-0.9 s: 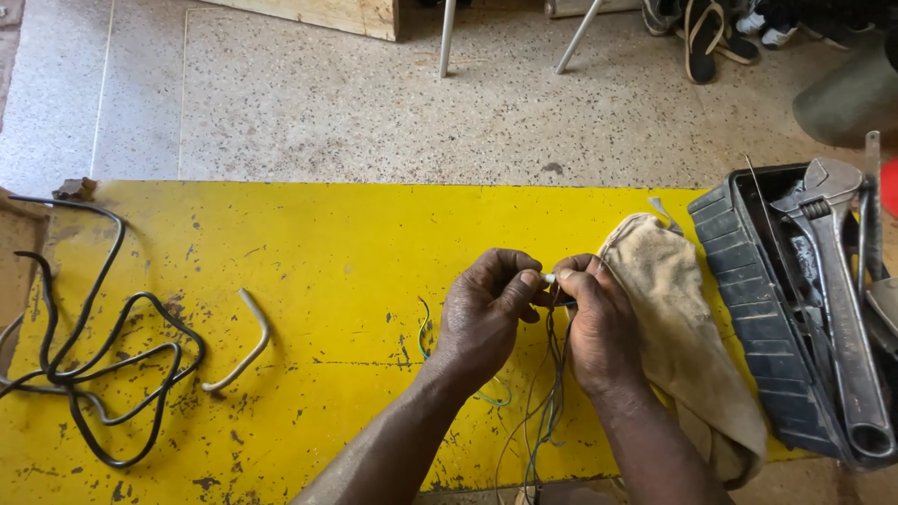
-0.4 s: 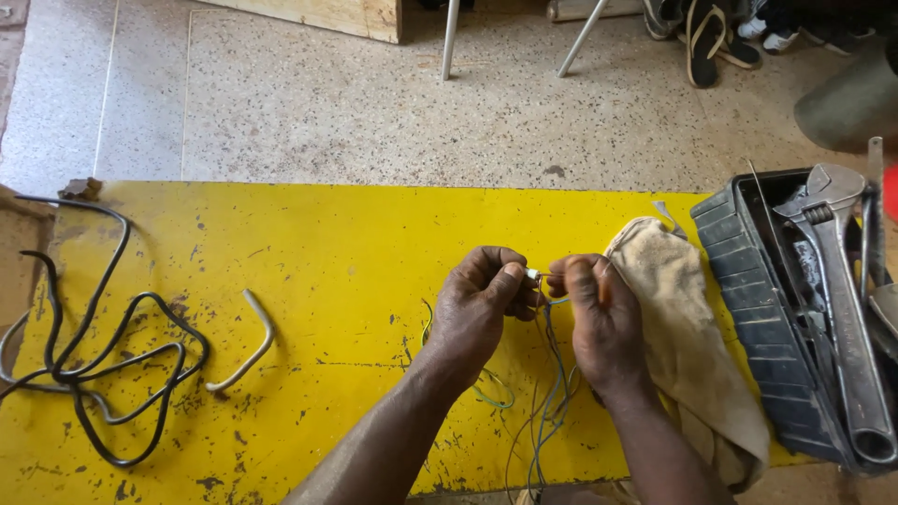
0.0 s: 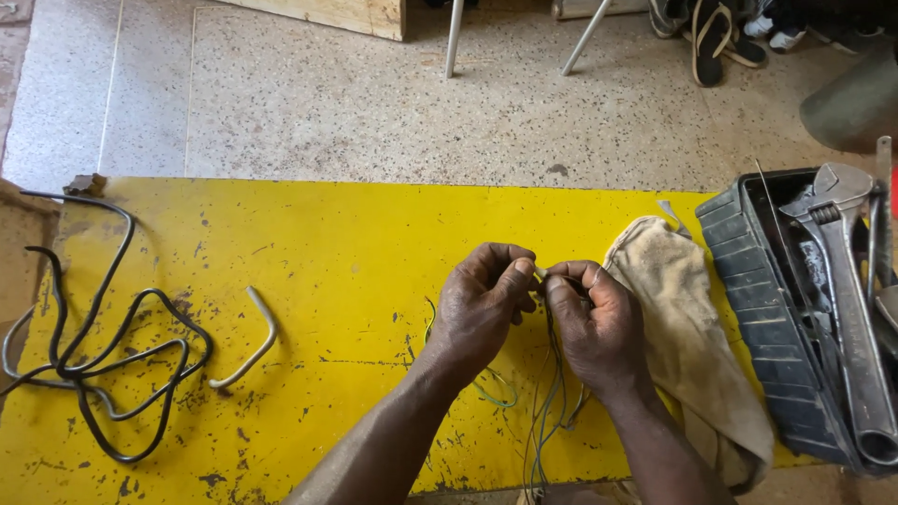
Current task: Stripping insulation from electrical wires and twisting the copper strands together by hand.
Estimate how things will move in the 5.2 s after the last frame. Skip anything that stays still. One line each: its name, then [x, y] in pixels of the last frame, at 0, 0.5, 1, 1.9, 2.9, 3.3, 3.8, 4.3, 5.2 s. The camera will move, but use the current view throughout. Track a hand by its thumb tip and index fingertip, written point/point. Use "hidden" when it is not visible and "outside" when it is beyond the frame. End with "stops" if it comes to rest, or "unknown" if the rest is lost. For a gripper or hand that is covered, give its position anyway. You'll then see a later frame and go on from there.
bundle of thin coloured wires with white connector: [553, 353] [545, 354] [539, 361] [556, 369] [544, 367] [548, 371] [549, 372] [553, 368] [572, 401]
left hand: [527, 261]/[533, 267] [512, 259]/[527, 280] [515, 256]/[520, 279] [538, 278]/[535, 300] [523, 268]/[525, 290] [533, 277]/[526, 298] [531, 270]/[534, 297] [508, 259]/[521, 282] [532, 281]/[526, 313]
right hand: [552, 283]/[545, 281] [546, 280]/[535, 285] [534, 287]/[541, 285] [564, 298]/[559, 307] [537, 293]/[544, 297] [548, 300]/[550, 305] [563, 293]/[559, 308] [527, 293]/[527, 299] [554, 296]/[554, 302]

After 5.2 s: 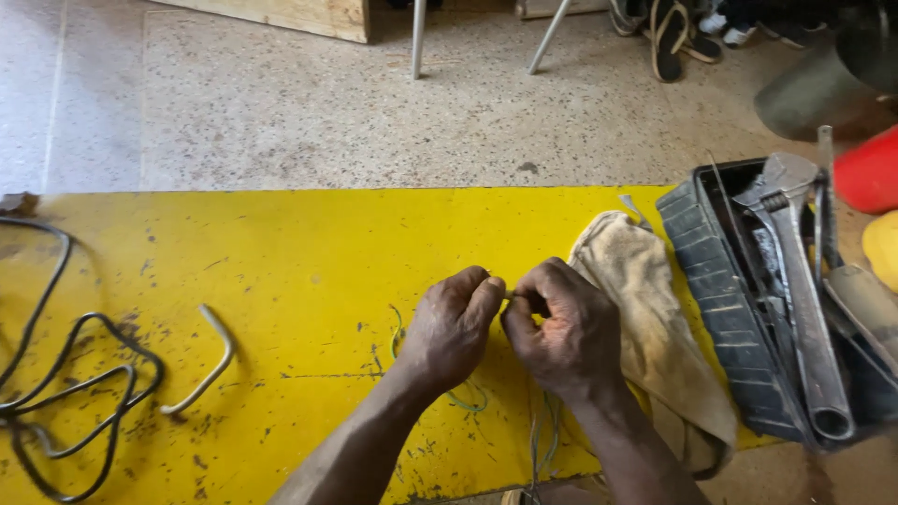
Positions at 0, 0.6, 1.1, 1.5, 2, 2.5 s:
bundle of thin coloured wires with white connector: [542, 398] [533, 367] [530, 379] [539, 385] [535, 383] [511, 362]
left hand: [497, 280]/[494, 312] [491, 277]/[495, 307] [482, 266]/[489, 300] [489, 264]/[481, 299] [488, 264]/[489, 300] [457, 259]/[458, 291]
right hand: [519, 294]/[519, 301] [544, 291]/[539, 302] [502, 307]/[506, 316] [510, 307]/[496, 319] [520, 291]/[508, 316] [554, 292]/[551, 290]

